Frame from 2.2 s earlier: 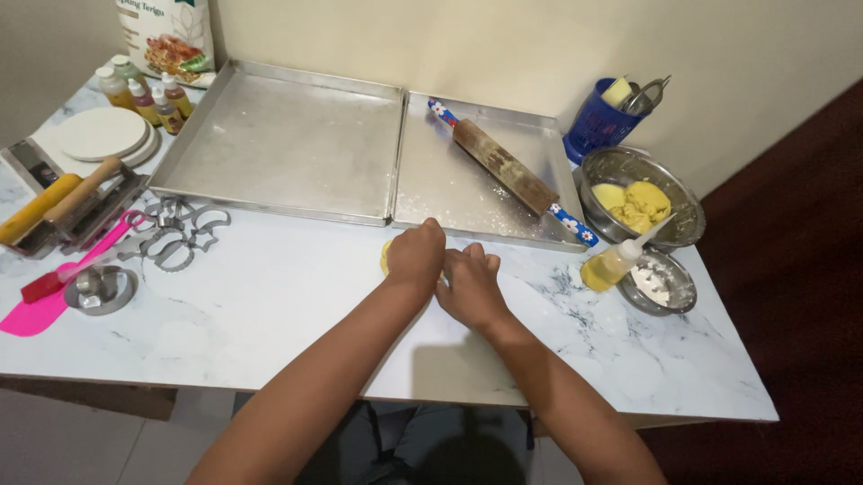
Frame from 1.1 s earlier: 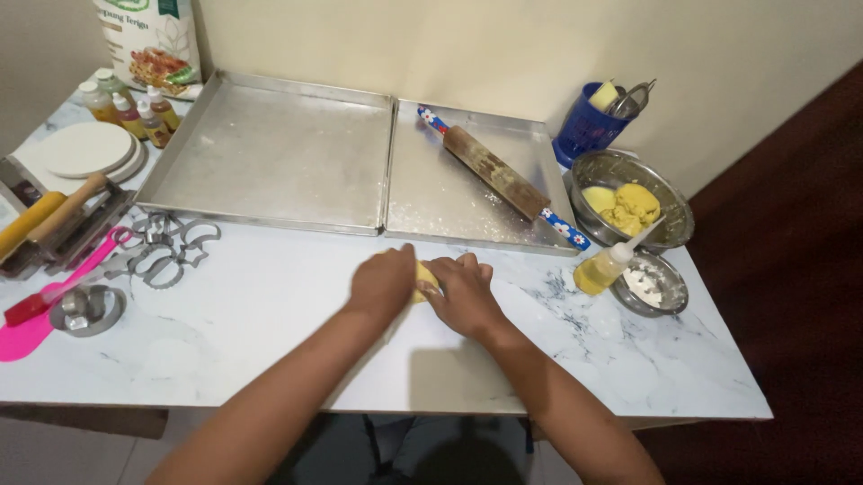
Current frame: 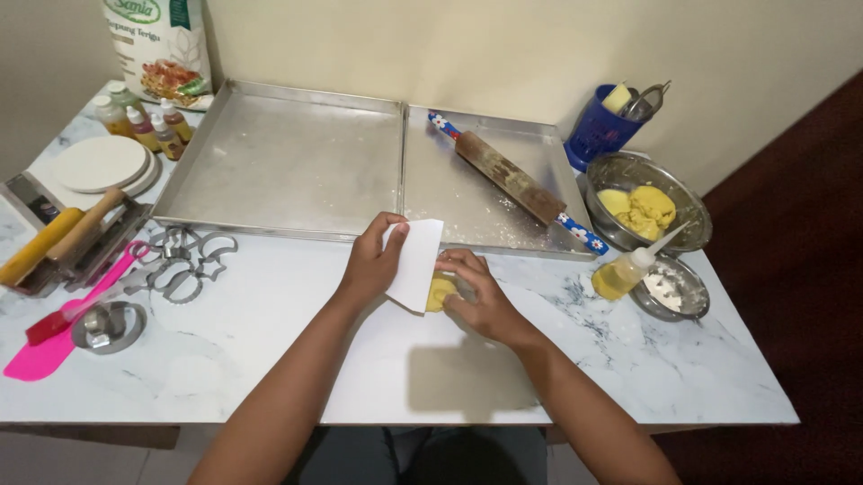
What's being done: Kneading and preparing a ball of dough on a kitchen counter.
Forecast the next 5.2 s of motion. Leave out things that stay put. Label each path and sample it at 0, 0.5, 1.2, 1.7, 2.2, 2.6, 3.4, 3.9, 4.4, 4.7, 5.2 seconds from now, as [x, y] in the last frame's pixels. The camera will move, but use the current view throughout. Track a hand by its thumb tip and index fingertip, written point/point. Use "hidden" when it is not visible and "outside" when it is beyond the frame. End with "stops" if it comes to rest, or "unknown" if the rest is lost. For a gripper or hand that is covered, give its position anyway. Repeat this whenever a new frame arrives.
white plastic dough scraper: [414, 264] [391, 249] [423, 293] stops
left hand: [405, 226]/[406, 228] [372, 219]/[377, 219] [429, 266]/[423, 256] [435, 277]/[429, 263] [434, 280]/[428, 263] [435, 285]/[432, 270] [435, 276]/[431, 261] stops
right hand: [446, 302]/[432, 268] [467, 274]/[434, 263] [532, 249]/[468, 224] [520, 270]/[468, 232] [514, 271]/[467, 232] [517, 268]/[466, 233] [530, 250]/[471, 230] [523, 254]/[472, 230] [522, 255]/[471, 230] [518, 256]/[468, 231] [512, 254]/[466, 236]

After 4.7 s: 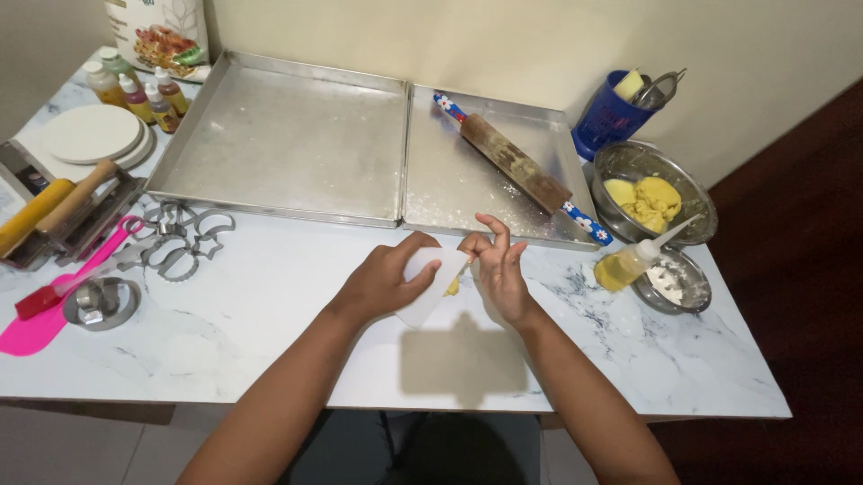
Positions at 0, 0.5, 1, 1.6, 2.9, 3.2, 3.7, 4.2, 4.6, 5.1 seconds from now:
white plastic dough scraper: [430, 284] [427, 281] [422, 280] [405, 265] [420, 279] [419, 282] stops
left hand: [438, 265]/[434, 248] [436, 264]/[433, 247] [430, 260]/[426, 243] [413, 244]/[405, 225] [425, 256]/[421, 242] [428, 260]/[424, 245] [427, 265]/[424, 248] [429, 267]/[427, 251] stops
right hand: [525, 244]/[473, 216] [518, 242]/[471, 221] [518, 236]/[464, 226] [455, 271]/[452, 261] [456, 257]/[488, 207] [457, 258]/[487, 210] [456, 262]/[480, 217] [457, 260]/[481, 217] [458, 261]/[485, 213] [457, 264]/[487, 209]

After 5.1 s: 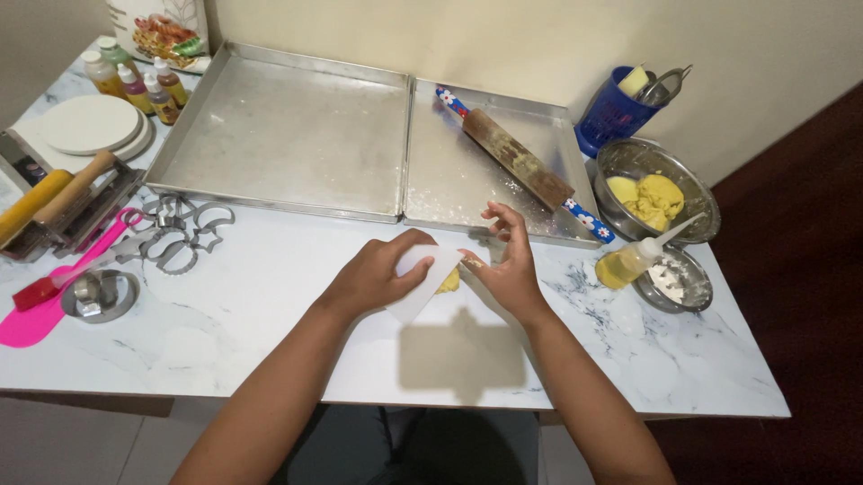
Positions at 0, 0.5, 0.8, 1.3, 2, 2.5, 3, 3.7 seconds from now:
white plastic dough scraper: [423, 282] [425, 282] [427, 279] [430, 279] [428, 278] [409, 260] [411, 263] [423, 279]
left hand: [432, 261]/[433, 244] [434, 265]/[435, 248] [436, 264]/[434, 247] [437, 257]/[436, 241] [434, 256]/[433, 240] [413, 238]/[409, 219] [415, 243]/[410, 223] [432, 259]/[430, 244]
right hand: [458, 259]/[490, 204] [459, 258]/[488, 205] [464, 252]/[487, 206] [462, 252]/[489, 209] [472, 254]/[481, 215] [452, 271]/[453, 240] [448, 282]/[443, 244] [458, 257]/[483, 205]

